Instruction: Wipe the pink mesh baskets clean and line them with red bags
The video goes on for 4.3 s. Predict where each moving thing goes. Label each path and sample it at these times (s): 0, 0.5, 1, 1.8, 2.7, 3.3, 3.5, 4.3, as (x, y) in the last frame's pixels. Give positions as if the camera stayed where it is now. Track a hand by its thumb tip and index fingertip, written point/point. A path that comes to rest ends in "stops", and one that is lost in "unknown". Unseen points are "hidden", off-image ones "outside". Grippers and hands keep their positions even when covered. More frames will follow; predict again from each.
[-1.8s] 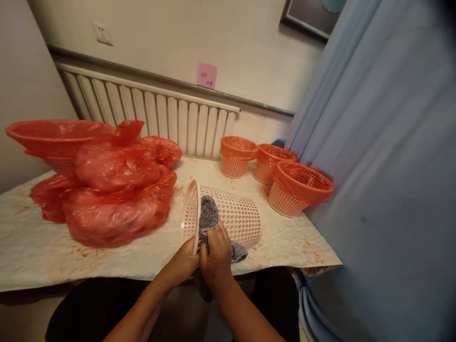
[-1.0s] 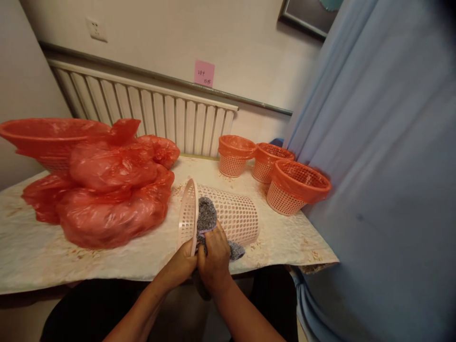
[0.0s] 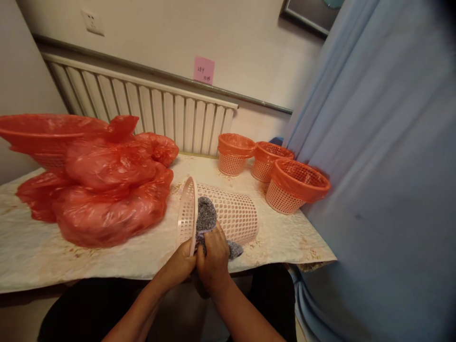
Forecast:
pink mesh basket: (218, 217) (218, 217) (218, 216) (219, 216) (213, 209) stops
gray cleaning cloth: (210, 233) (210, 234) (213, 233) (247, 234) (209, 217) (211, 218) (211, 219) (208, 225)
left hand: (208, 252)/(213, 242) (205, 254)/(212, 244) (207, 247)/(214, 235) (206, 243)/(210, 233) (201, 231)/(207, 220) (207, 230)/(210, 217) (206, 234)/(210, 218) (207, 237)/(212, 226)
right hand: (204, 244)/(197, 239) (205, 245)/(197, 240) (212, 229)/(203, 220) (260, 217)/(258, 206) (201, 206)/(192, 199) (203, 212)/(196, 209) (203, 217)/(196, 211) (202, 219)/(196, 202)

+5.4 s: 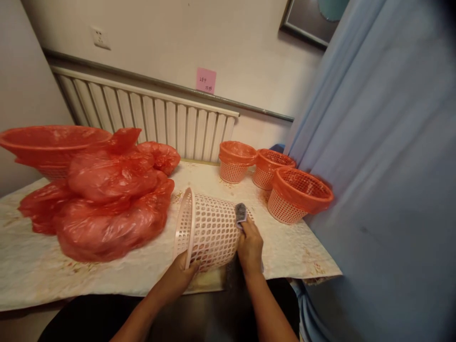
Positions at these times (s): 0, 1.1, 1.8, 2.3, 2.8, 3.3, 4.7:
gray cleaning cloth: (240, 242) (236, 255) (201, 252) (244, 258) (244, 260) (194, 256) (196, 251)
left hand: (204, 258)/(209, 249) (204, 265)/(211, 256) (203, 267)/(211, 257) (202, 267)/(210, 259) (200, 240)/(201, 231) (200, 245)/(204, 234) (197, 259)/(204, 245)
right hand: (244, 230)/(237, 215) (244, 215)/(237, 210) (201, 244)/(192, 222) (252, 219)/(244, 212) (258, 231)/(252, 221) (196, 246)/(188, 222) (195, 238)/(189, 216)

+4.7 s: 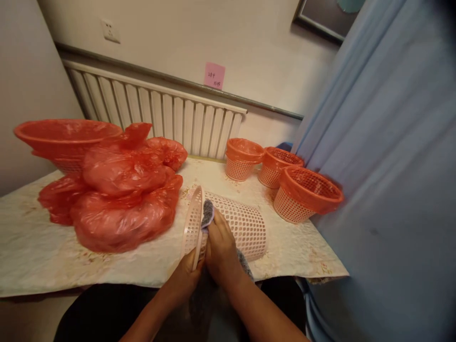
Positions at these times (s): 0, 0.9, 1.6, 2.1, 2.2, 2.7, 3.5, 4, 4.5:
gray cleaning cloth: (211, 245) (253, 263) (214, 248) (238, 256) (249, 257) (232, 248) (220, 259) (257, 263) (227, 249)
left hand: (211, 254)/(216, 240) (212, 267)/(216, 253) (217, 246)/(218, 229) (213, 254)/(217, 243) (213, 255)/(217, 244) (215, 256)/(219, 247) (219, 256)/(219, 236) (220, 256)/(222, 234) (222, 256)/(225, 240)
right hand: (210, 233)/(204, 211) (269, 226)/(260, 219) (217, 238)/(209, 218) (249, 216)/(240, 209) (261, 216)/(253, 213) (238, 240)/(231, 223) (220, 224)/(213, 207) (270, 223)/(263, 219) (227, 243)/(223, 223)

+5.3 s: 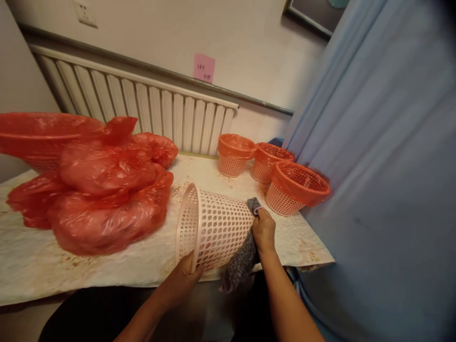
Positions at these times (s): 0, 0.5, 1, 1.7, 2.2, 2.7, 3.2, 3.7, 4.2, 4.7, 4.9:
gray cleaning cloth: (246, 251) (205, 252) (219, 252) (249, 249) (241, 254) (201, 246) (243, 245) (219, 242) (223, 248) (242, 247) (242, 248)
left hand: (206, 265)/(215, 247) (208, 265)/(218, 251) (209, 270)/(219, 258) (211, 268)/(218, 254) (207, 241)/(209, 224) (205, 248)/(210, 232) (204, 262)/(211, 246) (208, 262)/(216, 248) (206, 262)/(214, 249) (207, 264)/(214, 249) (208, 244)/(210, 232)
right hand: (259, 217)/(252, 212) (208, 245)/(199, 224) (221, 207)/(211, 200) (265, 221)/(258, 213) (254, 226)/(248, 214) (203, 233)/(195, 213) (255, 211)/(248, 208) (218, 238)/(212, 219) (231, 208)/(222, 199) (254, 216)/(247, 207) (256, 219)/(249, 211)

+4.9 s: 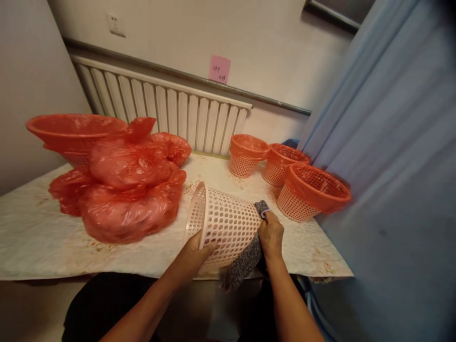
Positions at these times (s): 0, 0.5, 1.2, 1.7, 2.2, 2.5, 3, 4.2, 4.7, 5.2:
gray cleaning cloth: (251, 250) (243, 250) (207, 247) (216, 245) (252, 254) (227, 246) (212, 248) (238, 246) (231, 251) (245, 252)
left hand: (217, 243)/(219, 230) (213, 243)/(216, 231) (211, 258)/(220, 245) (215, 237)/(218, 220) (213, 244)/(218, 228) (216, 245)/(219, 227) (213, 256)/(219, 236) (217, 246)/(221, 228) (216, 251)/(220, 235) (213, 253)/(221, 240)
right hand: (266, 221)/(259, 212) (252, 236)/(248, 219) (212, 221)/(205, 202) (225, 220)/(216, 206) (270, 228)/(264, 221) (230, 241)/(226, 222) (214, 218)/(206, 200) (239, 240)/(236, 221) (240, 210)/(232, 199) (254, 235)/(249, 223)

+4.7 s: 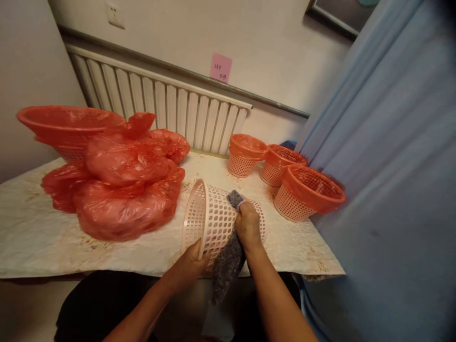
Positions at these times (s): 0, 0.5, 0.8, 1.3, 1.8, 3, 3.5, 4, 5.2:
gray cleaning cloth: (231, 249) (244, 250) (214, 245) (218, 245) (248, 251) (251, 252) (243, 252) (222, 246) (245, 246)
left hand: (216, 249)/(220, 234) (214, 251)/(222, 238) (217, 254)/(225, 246) (219, 252)/(221, 230) (221, 253)/(224, 226) (213, 267)/(225, 254) (218, 246)/(222, 230) (217, 257)/(225, 247) (217, 254)/(224, 242)
right hand: (241, 209)/(233, 198) (254, 234)/(248, 222) (219, 225)/(213, 205) (217, 218)/(209, 201) (261, 218)/(253, 215) (267, 224)/(259, 218) (254, 235)/(248, 220) (227, 212)/(220, 195) (254, 235)/(250, 223)

